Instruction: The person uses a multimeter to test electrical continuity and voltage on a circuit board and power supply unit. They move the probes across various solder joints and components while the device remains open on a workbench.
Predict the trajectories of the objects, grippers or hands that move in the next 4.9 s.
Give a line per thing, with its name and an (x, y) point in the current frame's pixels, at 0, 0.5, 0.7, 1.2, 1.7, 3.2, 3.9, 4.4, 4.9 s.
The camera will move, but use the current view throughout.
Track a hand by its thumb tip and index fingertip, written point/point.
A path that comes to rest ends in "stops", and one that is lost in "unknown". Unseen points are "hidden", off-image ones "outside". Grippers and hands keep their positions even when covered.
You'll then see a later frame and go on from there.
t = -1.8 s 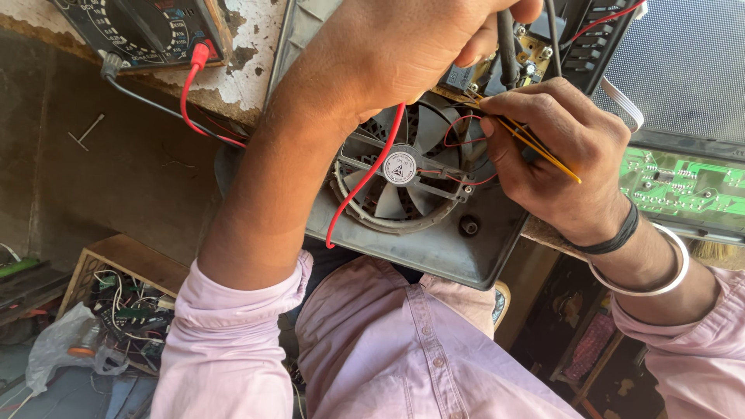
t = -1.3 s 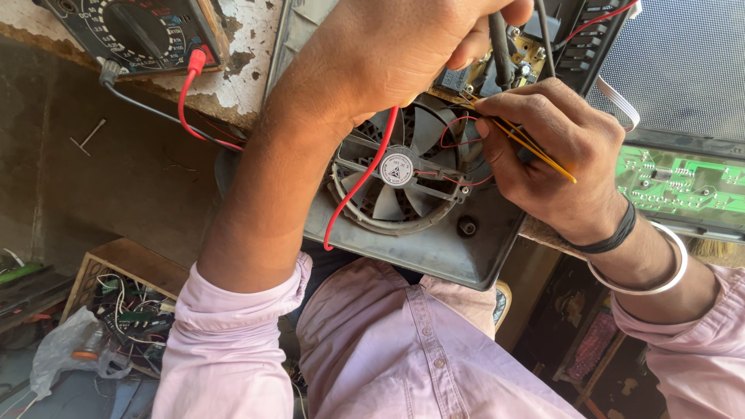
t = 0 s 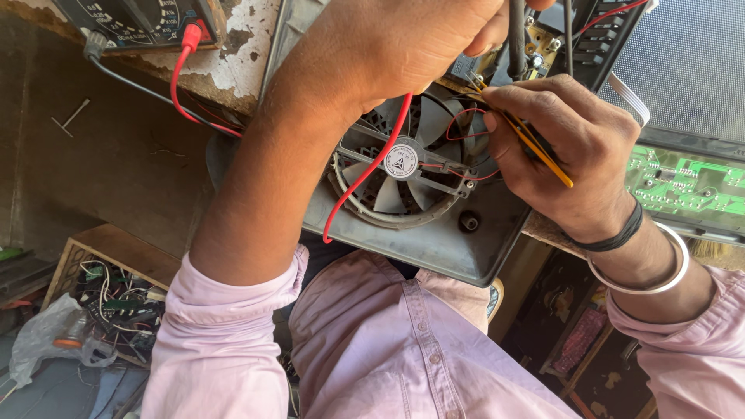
yellow tweezers: (525, 135) (525, 135) (521, 136) (520, 137) (519, 135) (520, 130) (521, 130) (510, 135) (506, 151)
left hand: (507, 3)/(519, 5) outside/(529, 12) outside/(528, 7) outside/(464, 41) outside/(464, 38) outside/(465, 40) outside/(472, 33) outside/(465, 41) outside/(466, 43)
right hand: (494, 112)/(494, 93) (494, 109)/(489, 93) (494, 111)/(489, 95) (491, 111)/(485, 95) (492, 107)/(486, 93) (499, 108)/(491, 95) (491, 112)/(514, 99) (484, 131)/(497, 110) (483, 148)/(477, 122)

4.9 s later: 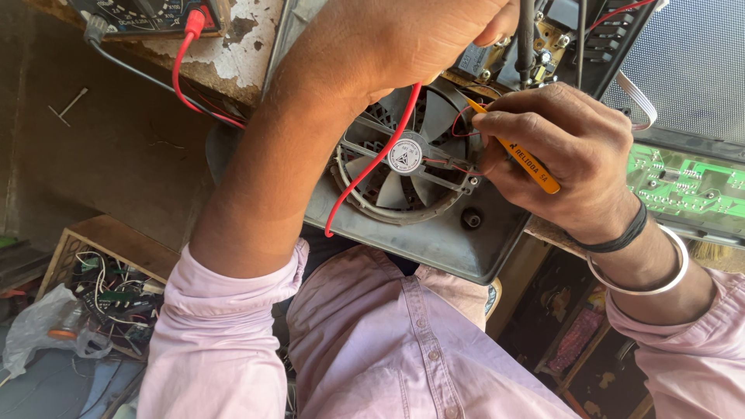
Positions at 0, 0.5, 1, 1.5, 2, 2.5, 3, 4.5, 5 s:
yellow tweezers: (512, 147) (507, 141) (556, 153) (539, 132) (540, 129) (591, 150) (729, 58) (656, 63) (675, 37)
black multimeter probe: (526, 35) (524, 36) (522, 32) (524, 36) (526, 33) (527, 33) (533, 33) (558, 24) (568, 30)
left hand: outside/(473, 35) outside/(471, 36) outside/(470, 33) outside/(476, 34) outside/(473, 38) outside outside outside outside
right hand: (488, 143)/(483, 116) (491, 131)/(488, 112) (533, 131)/(531, 115) (524, 117)/(521, 103) (527, 115)/(524, 104) (576, 126)/(571, 110) outside/(718, 68) (627, 63)/(619, 39) (644, 37)/(653, 6)

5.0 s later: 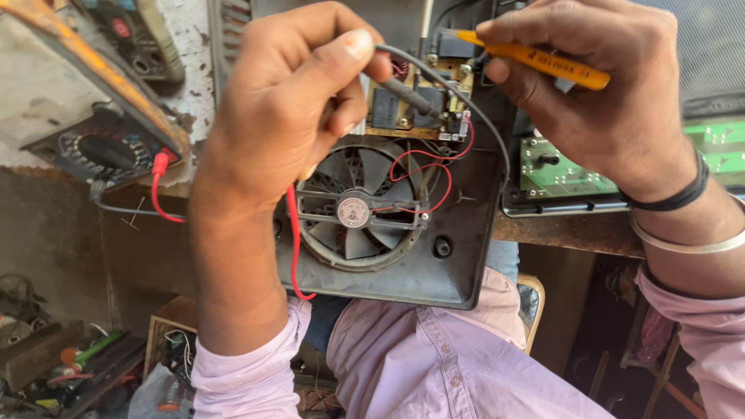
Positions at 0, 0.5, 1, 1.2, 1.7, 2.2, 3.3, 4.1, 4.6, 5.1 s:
yellow tweezers: (530, 56) (574, 29) (514, 56) (502, 65) (502, 74) (507, 79) (505, 90) stops
left hand: (363, 32)/(380, 74) (364, 28)/(380, 68) (369, 26)/(391, 75) (365, 32)/(382, 74) (357, 50)/(381, 76) (354, 62)/(349, 110) (349, 71)/(349, 106) (352, 46)/(376, 73) (354, 46)/(378, 73) (345, 82)/(363, 94)
right hand: (501, 63)/(498, 36) (536, 42)/(552, 40) (513, 68)/(507, 62) (515, 74)/(508, 63) (507, 91)/(504, 74) (500, 93)/(496, 91) (494, 105)/(486, 99) (490, 105)/(486, 94) (493, 103)/(484, 97) (481, 107)/(477, 106)

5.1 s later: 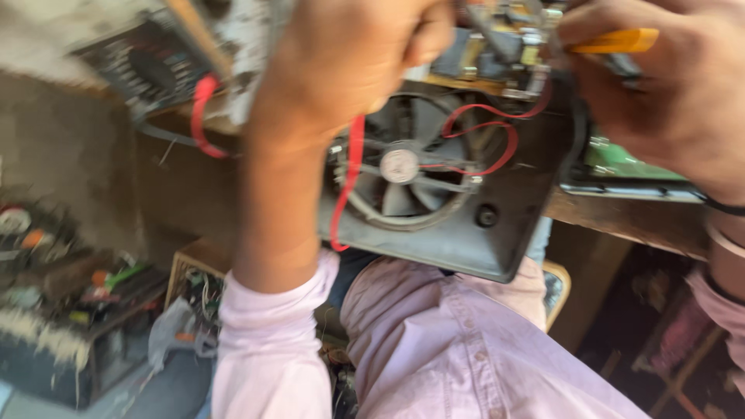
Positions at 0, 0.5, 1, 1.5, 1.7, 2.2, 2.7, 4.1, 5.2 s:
yellow tweezers: (596, 44) (597, 42) (609, 37) (639, 13) (633, 17) (632, 19) (623, 26) (613, 41) (636, 21)
black multimeter probe: (489, 35) (489, 32) (499, 30) (501, 34) (499, 35) (501, 38) (500, 37) (500, 36) (440, 32)
left hand: (429, 10)/(445, 26) (438, 20)/(465, 14) (460, 13)/(473, 20) outside/(475, 12) outside/(476, 12) outside/(477, 12) outside/(472, 12) outside/(480, 10) outside/(388, 3)
right hand: (565, 64)/(563, 60) (586, 56)/(583, 45) (586, 52)/(590, 34) (598, 31)/(601, 22) (588, 39)/(594, 29) (597, 35)/(607, 24) (583, 43)/(595, 42) (575, 64)/(584, 49) (615, 62)/(634, 35)

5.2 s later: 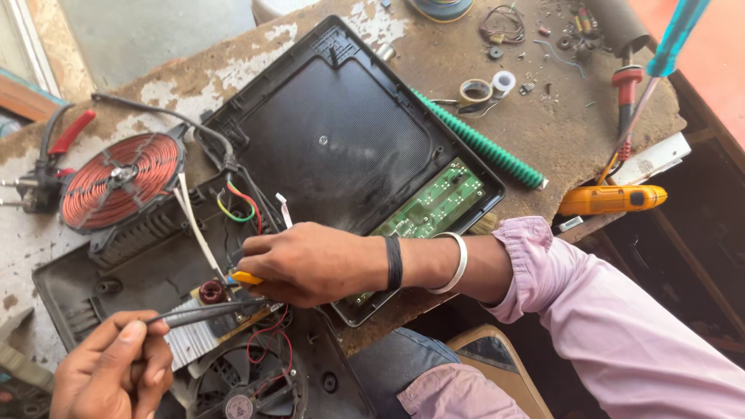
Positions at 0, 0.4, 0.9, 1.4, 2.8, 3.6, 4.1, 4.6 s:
black multimeter probe: (209, 312) (200, 321) (188, 324) (185, 338) (181, 340) (189, 336) (188, 336) (182, 342)
left hand: (131, 335)/(159, 331) (117, 344)/(144, 336) (112, 350)/(139, 349) (115, 340)/(152, 347) (116, 348)/(144, 351) (122, 357)/(144, 364) (123, 357)/(146, 362) (128, 355)/(151, 360)
right hand: (256, 297)/(254, 280) (257, 299)/(253, 282) (254, 306)/(250, 293) (249, 304)/(242, 296) (250, 301)/(249, 293) (260, 295)/(256, 293) (255, 299)/(250, 297) (259, 292)/(256, 294)

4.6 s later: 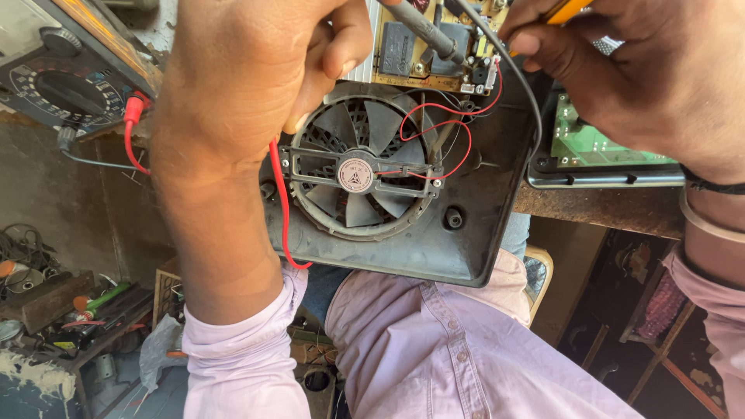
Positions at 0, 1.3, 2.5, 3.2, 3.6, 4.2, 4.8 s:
yellow tweezers: (559, 15) (554, 18) outside (565, 12) outside (633, 47) (651, 51)
black multimeter probe: (421, 28) (421, 16) (417, 26) (419, 19) (410, 30) (409, 39) (446, 11)
left hand: outside/(364, 20) outside outside outside outside outside/(377, 7) outside/(61, 35)
right hand: (536, 41)/(527, 41) (511, 51)/(512, 27) (512, 36)/(519, 14) (506, 41)/(508, 21) outside (520, 56)/(541, 61) (547, 73)/(577, 89)

